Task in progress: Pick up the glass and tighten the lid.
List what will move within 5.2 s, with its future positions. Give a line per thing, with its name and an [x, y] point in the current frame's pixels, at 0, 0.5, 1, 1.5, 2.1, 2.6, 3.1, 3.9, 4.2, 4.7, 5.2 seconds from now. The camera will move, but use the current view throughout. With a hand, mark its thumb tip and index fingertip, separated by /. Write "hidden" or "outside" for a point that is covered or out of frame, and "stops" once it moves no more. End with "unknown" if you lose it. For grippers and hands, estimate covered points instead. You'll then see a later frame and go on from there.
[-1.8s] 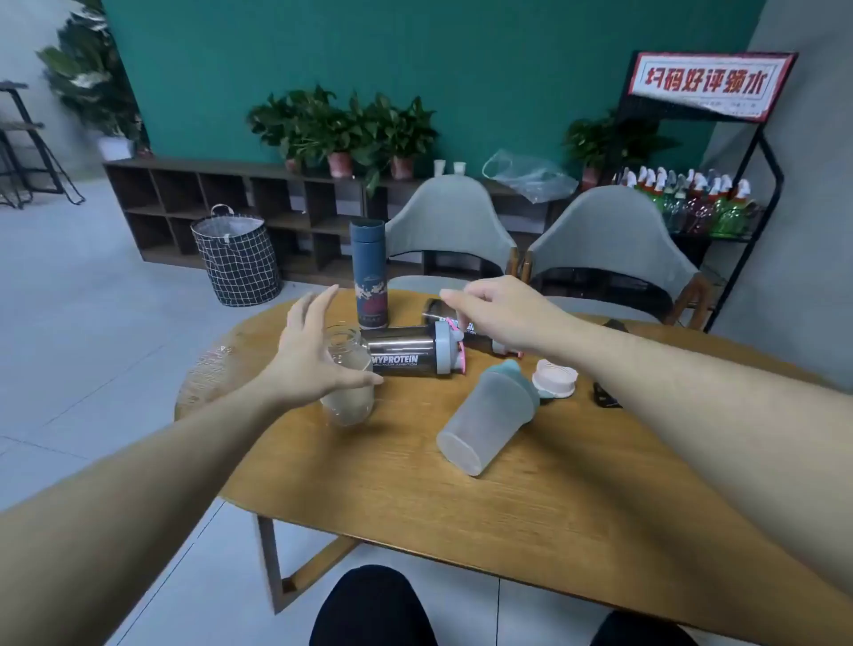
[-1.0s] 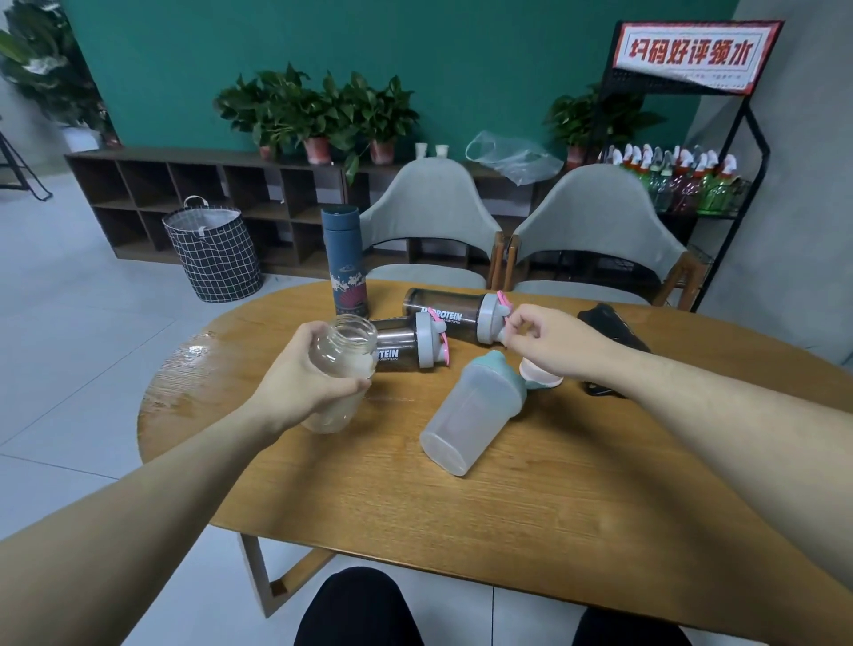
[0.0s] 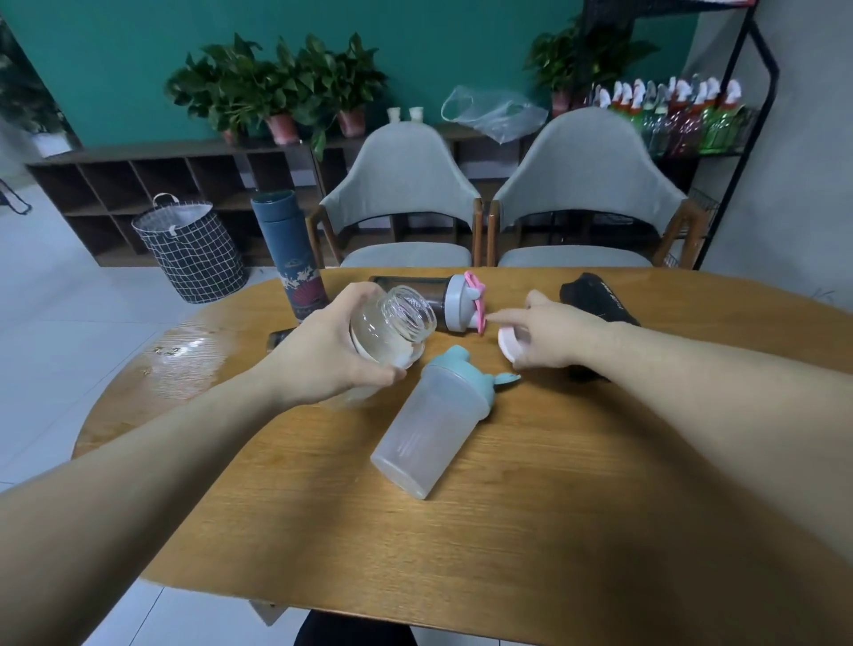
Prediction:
clear glass bottle with white sleeve: [377, 341] [420, 354] [505, 396] [532, 409] [526, 409] [528, 409] [534, 408] [547, 420] [547, 415] [554, 413] [567, 417]
pale pink screw lid: [514, 344] [557, 292] [623, 351] [640, 402] [628, 412] [624, 413] [624, 408] [626, 420] [642, 425] [652, 425] [653, 425]
left hand: [403, 379]/[387, 294] [457, 389]/[429, 283] [534, 452]/[526, 328] [571, 469]/[562, 333] [560, 461]/[561, 334] [553, 464]/[563, 339] [557, 463]/[568, 341] [567, 480]/[579, 354] [567, 475]/[582, 350] [573, 472]/[585, 350] [580, 469]/[608, 352]
right hand: [514, 362]/[487, 314] [553, 268]/[558, 283] [610, 392]/[574, 284] [623, 432]/[603, 338] [627, 452]/[581, 363] [597, 374]/[575, 312] [595, 349]/[598, 355] [621, 349]/[592, 362] [631, 461]/[601, 372] [628, 438]/[618, 328] [650, 343]/[613, 415]

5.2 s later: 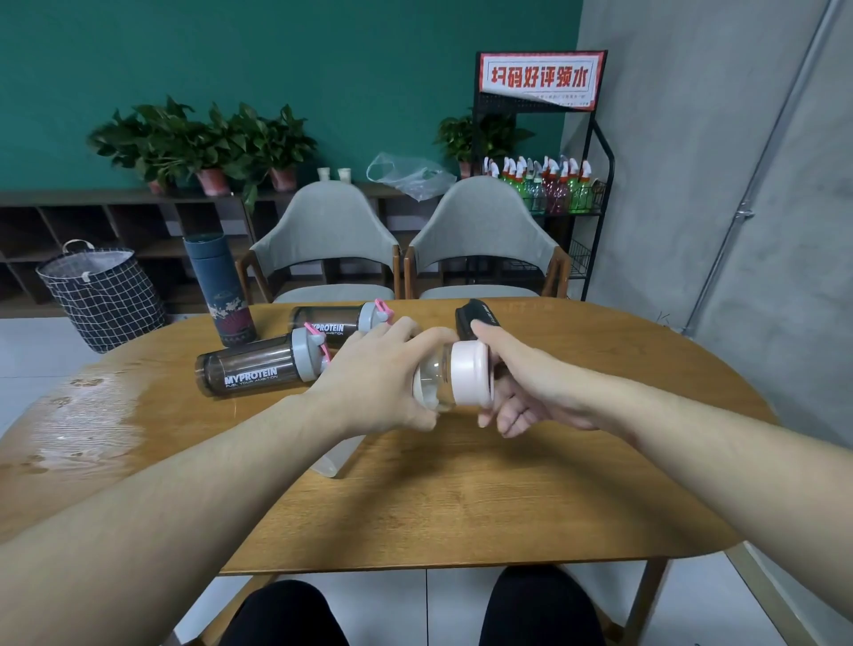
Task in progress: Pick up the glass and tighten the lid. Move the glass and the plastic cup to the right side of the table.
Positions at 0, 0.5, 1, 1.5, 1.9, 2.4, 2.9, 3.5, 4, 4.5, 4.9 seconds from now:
clear glass bottle with white sleeve: [426, 380] [430, 375] [426, 372] [432, 378] [432, 381] [453, 380] [443, 369] [468, 391] [503, 386] [618, 351] [660, 321]
pale pink screw lid: [472, 373] [476, 363] [471, 364] [474, 370] [477, 375] [496, 362] [483, 309] [488, 328] [525, 323] [644, 294] [679, 276]
translucent plastic cup with teal lid: [339, 456] [339, 456] [339, 456] [339, 456] [339, 456] [339, 456] [339, 456] [344, 417] [386, 367] [568, 311] [622, 290]
left hand: [437, 416]/[453, 335] [442, 411]/[455, 328] [439, 411]/[451, 327] [443, 415]/[458, 334] [446, 424]/[460, 337] [470, 417]/[474, 331] [484, 372]/[454, 300] [385, 396]/[354, 351] [421, 356]/[387, 314] [602, 308]/[548, 264] [644, 284]/[596, 253]
right hand: [468, 322]/[463, 381] [464, 360]/[470, 342] [475, 404]/[454, 340] [468, 338]/[472, 345] [473, 401]/[457, 347] [480, 369]/[481, 336] [454, 325]/[470, 304] [460, 350]/[480, 319] [496, 345]/[516, 313] [612, 311]/[632, 287] [656, 293]/[666, 273]

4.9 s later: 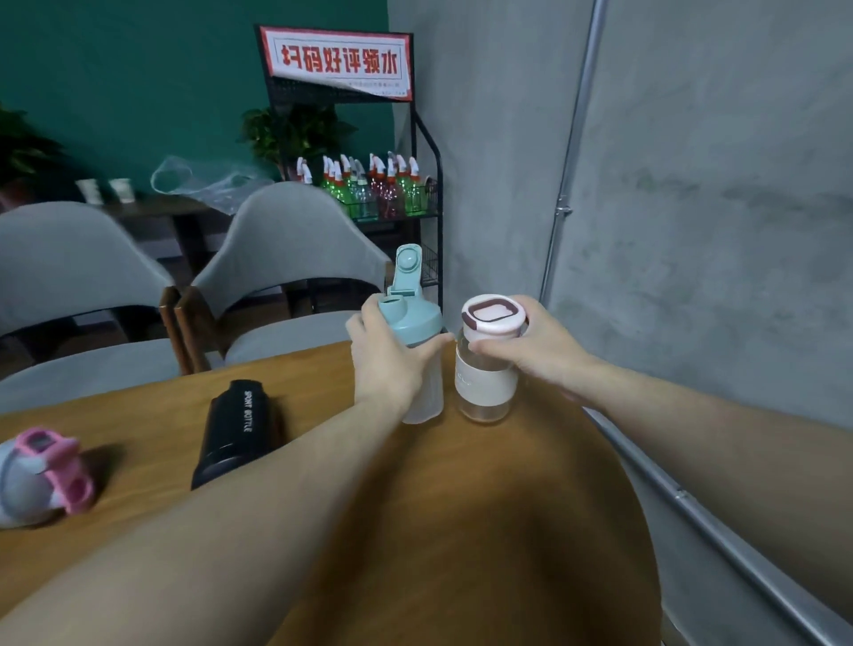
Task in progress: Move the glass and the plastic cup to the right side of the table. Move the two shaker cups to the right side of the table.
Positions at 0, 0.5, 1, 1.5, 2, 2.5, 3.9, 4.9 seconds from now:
clear glass bottle with white sleeve: [486, 374] [488, 362] [488, 362] [488, 364] [492, 355] [492, 355] [492, 355] hidden
translucent plastic cup with teal lid: [416, 361] [438, 352] [435, 353] [432, 351] [414, 342] stops
brown shaker with gray and pink lid: [27, 480] [27, 480] [27, 480] [27, 480] [27, 480] outside [211, 427] [452, 395]
black sport shaker bottle: [237, 434] [237, 434] [237, 434] [237, 434] [237, 434] [248, 455] [321, 412] [530, 386]
left hand: [453, 335]/[389, 294] [465, 345]/[414, 299] [468, 334]/[411, 279] [469, 333]/[437, 293] [329, 354]/[317, 330] outside/[24, 439] [203, 474]/[155, 349] [498, 388]/[414, 326]
right hand: [469, 346]/[481, 311] [485, 342]/[485, 307] [483, 337]/[490, 283] [476, 338]/[491, 277] [357, 342]/[355, 296] [209, 412]/[213, 380] [283, 504]/[299, 372] [506, 411]/[527, 356]

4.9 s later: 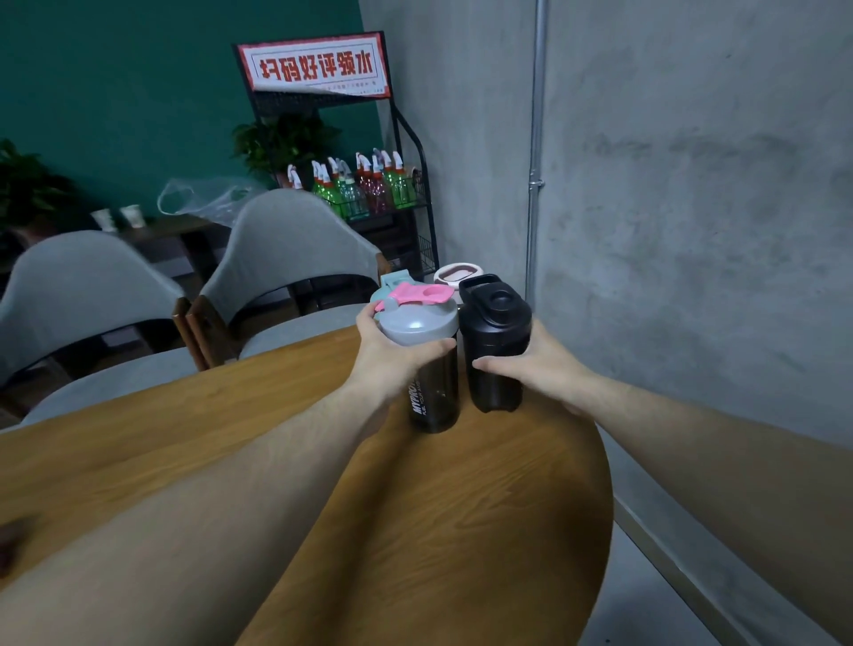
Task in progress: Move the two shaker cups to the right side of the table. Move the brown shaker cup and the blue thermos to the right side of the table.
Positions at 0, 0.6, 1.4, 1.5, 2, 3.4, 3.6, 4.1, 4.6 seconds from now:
brown shaker with gray and pink lid: [425, 360] [420, 334] stops
brown shaker with gray and pink lid: [8, 546] [8, 546] outside [17, 542] outside [190, 411] [304, 392] [432, 389] [434, 392]
blue thermos: outside outside outside outside outside [205, 391] [356, 391] [537, 383] [528, 366]
left hand: [454, 345]/[382, 301] [360, 400]/[320, 358] outside outside outside [22, 498]/outside [227, 459]/[181, 383] [466, 423]/[400, 359] [486, 421]/[419, 365]
right hand: [468, 366]/[492, 319] [460, 471]/[476, 439] outside outside outside [122, 422]/[194, 350] [301, 414]/[351, 346] [505, 397]/[540, 345] [503, 390]/[536, 330]

